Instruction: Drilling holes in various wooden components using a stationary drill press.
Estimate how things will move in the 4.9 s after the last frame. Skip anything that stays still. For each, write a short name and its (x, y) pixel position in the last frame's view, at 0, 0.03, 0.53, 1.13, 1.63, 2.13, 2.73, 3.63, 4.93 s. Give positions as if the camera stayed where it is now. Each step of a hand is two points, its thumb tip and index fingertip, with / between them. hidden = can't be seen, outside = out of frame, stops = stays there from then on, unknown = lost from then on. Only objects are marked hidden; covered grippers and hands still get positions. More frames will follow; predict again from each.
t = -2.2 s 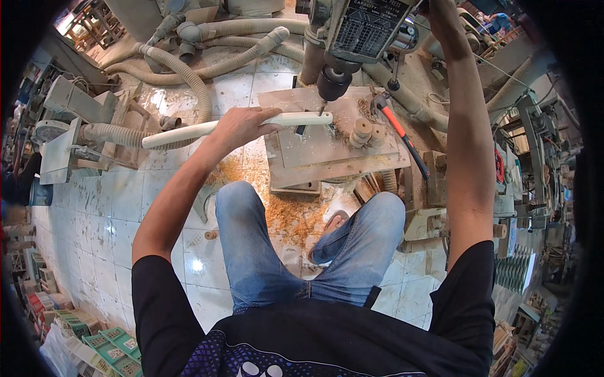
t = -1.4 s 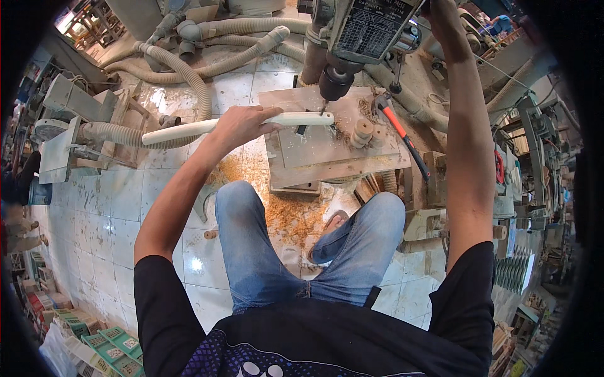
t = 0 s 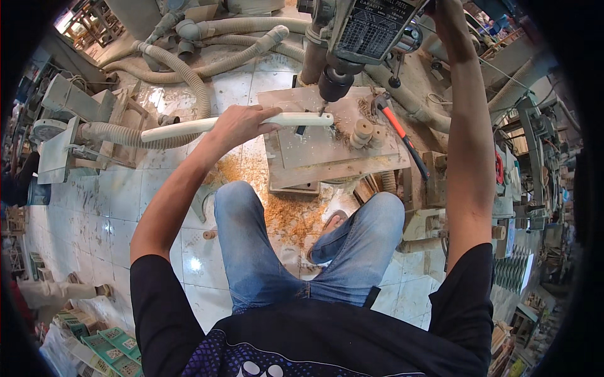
drill press feed handle with black knobs: (417, 30) (417, 30) (417, 30) (417, 30) (417, 30) (417, 30) (418, 30) (418, 30) (430, 35)
right hand: outside outside outside outside outside outside outside outside (516, 57)/(505, 47)

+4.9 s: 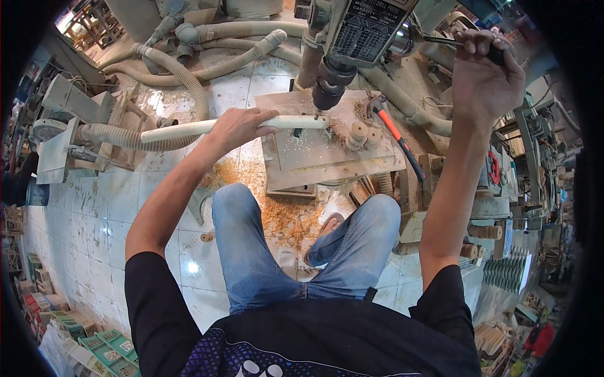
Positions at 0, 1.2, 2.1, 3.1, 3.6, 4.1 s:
long pale wooden rod: (235, 124) (234, 133) (217, 199) (186, 231) (192, 244) (169, 231)
drill press feed handle with black knobs: (423, 38) (406, 35) (401, 32) (420, 34) (406, 39) (406, 39)
left hand: (271, 131)/(274, 114) (274, 143)/(277, 124) (237, 206)/(227, 178) (194, 215)/(177, 201) (194, 237)/(188, 225) (111, 205)/(127, 189)
right hand: (509, 57)/(497, 47) outside outside outside (424, 110)/(411, 101) (251, 280)/(247, 244)

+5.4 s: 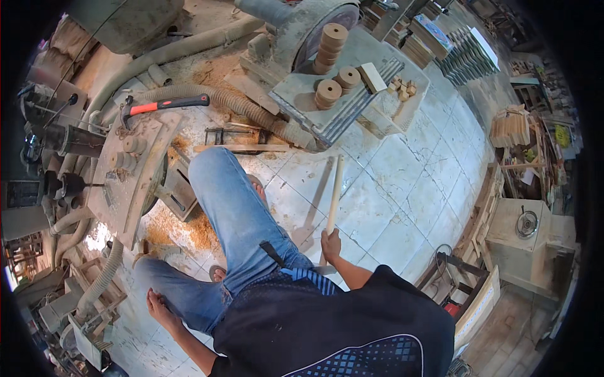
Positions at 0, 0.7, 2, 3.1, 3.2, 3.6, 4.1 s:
long pale wooden rod: (331, 219) (328, 171) hidden hidden hidden (293, 187) (293, 187)
left hand: (150, 293)/(151, 287) (150, 307)/(151, 301) (152, 301)/(151, 297) unknown
right hand: (323, 229)/(330, 232) (321, 186)/(335, 183) (240, 167)/(250, 144) (230, 166)/(238, 143) (233, 165)/(242, 145) (230, 171)/(244, 146) (238, 169)/(246, 151)

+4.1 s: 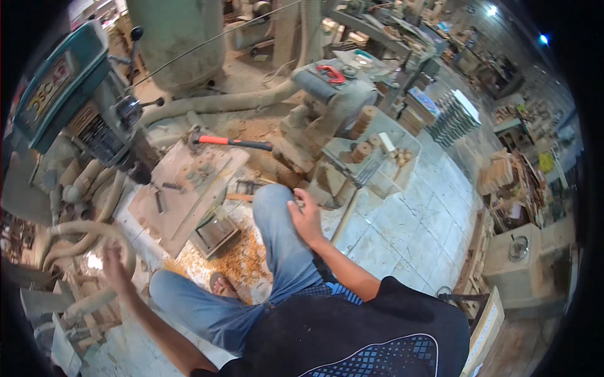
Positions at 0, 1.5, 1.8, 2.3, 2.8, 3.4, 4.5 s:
stack of drilled wooden cylinders: (206, 168) (211, 161) (211, 252) (220, 278) (224, 285) (252, 300) (235, 296)
stack of drilled wooden cylinders: (194, 177) (194, 177) (194, 177) (192, 173) (194, 172) (246, 273) (362, 183)
left hand: (111, 245)/(113, 238) (167, 275)/(160, 271) (191, 257)/(203, 245) (201, 265)/(214, 259) (210, 266)/(217, 259) (231, 279)/(251, 273) (216, 279)/(233, 271)
right hand: (289, 203)/(296, 191) (213, 166)/(214, 153) (221, 258)/(209, 236) (195, 186)/(183, 164) (192, 185)/(183, 166) (247, 282)/(235, 267) (356, 185)/(359, 165)

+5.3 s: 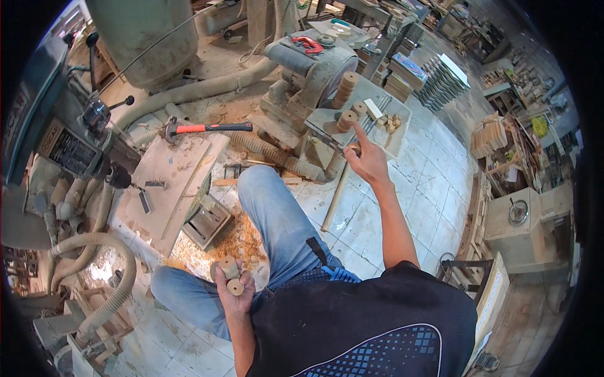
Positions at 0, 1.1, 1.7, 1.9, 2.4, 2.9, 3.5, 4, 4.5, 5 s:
stack of drilled wooden cylinders: (235, 285) (239, 279) (239, 280) (239, 279) (239, 278) (242, 277) stops
stack of drilled wooden cylinders: (353, 151) (357, 148) (362, 138) (363, 134) (363, 110) (360, 114) (358, 114) (358, 124) (358, 134) (357, 146)
short drilled wooden cylinder: (227, 266) (237, 264) (236, 264) (236, 264) (235, 262) (237, 259) stops
left hand: (213, 269)/(229, 261) (219, 262)/(237, 252) (218, 262)/(233, 254) (218, 262)/(232, 254) (219, 262)/(233, 255) (222, 261)/(235, 254) stops
right hand: (349, 151)/(354, 123) (354, 147)/(355, 128) (358, 138)/(361, 117) (358, 133)/(362, 110) (360, 110)/(360, 78) (355, 116)/(350, 92) (352, 114)/(349, 96) (356, 114)/(348, 100) (356, 113)/(346, 108) (360, 146)/(348, 144)

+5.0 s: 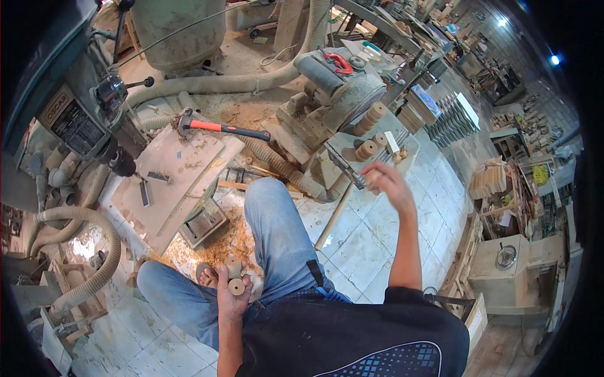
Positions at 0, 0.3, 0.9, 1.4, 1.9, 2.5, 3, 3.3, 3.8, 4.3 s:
stack of drilled wooden cylinders: (236, 285) (245, 291) (259, 288) (261, 283) (235, 281) (229, 297) (257, 277) (258, 277) (298, 253) (288, 267)
stack of drilled wooden cylinders: (373, 178) (319, 211) hidden hidden (247, 235) (385, 170) (347, 146) (350, 146) (356, 144) hidden
short drilled wooden cylinder: (233, 266) (244, 270) (258, 268) (257, 266) (223, 264) (221, 276) (256, 252) (258, 252) (313, 217) hidden
left hand: (218, 265)/(231, 261) (230, 270)/(247, 265) (244, 262)/(262, 260) (244, 259)/(263, 262) (208, 266)/(223, 255) (204, 277)/(224, 269) (238, 253)/(260, 250) (242, 252)/(260, 248) (284, 219)/(306, 224) (284, 237)/(299, 235)
right hand: (376, 179)/(364, 174) (321, 216)/(315, 203) (296, 197)/(292, 192) (292, 186)/(297, 173) (251, 242)/(244, 223) (372, 174)/(385, 166) (345, 152)/(350, 139) (344, 152)/(349, 140) (320, 226)/(317, 205) (351, 145)/(349, 131)

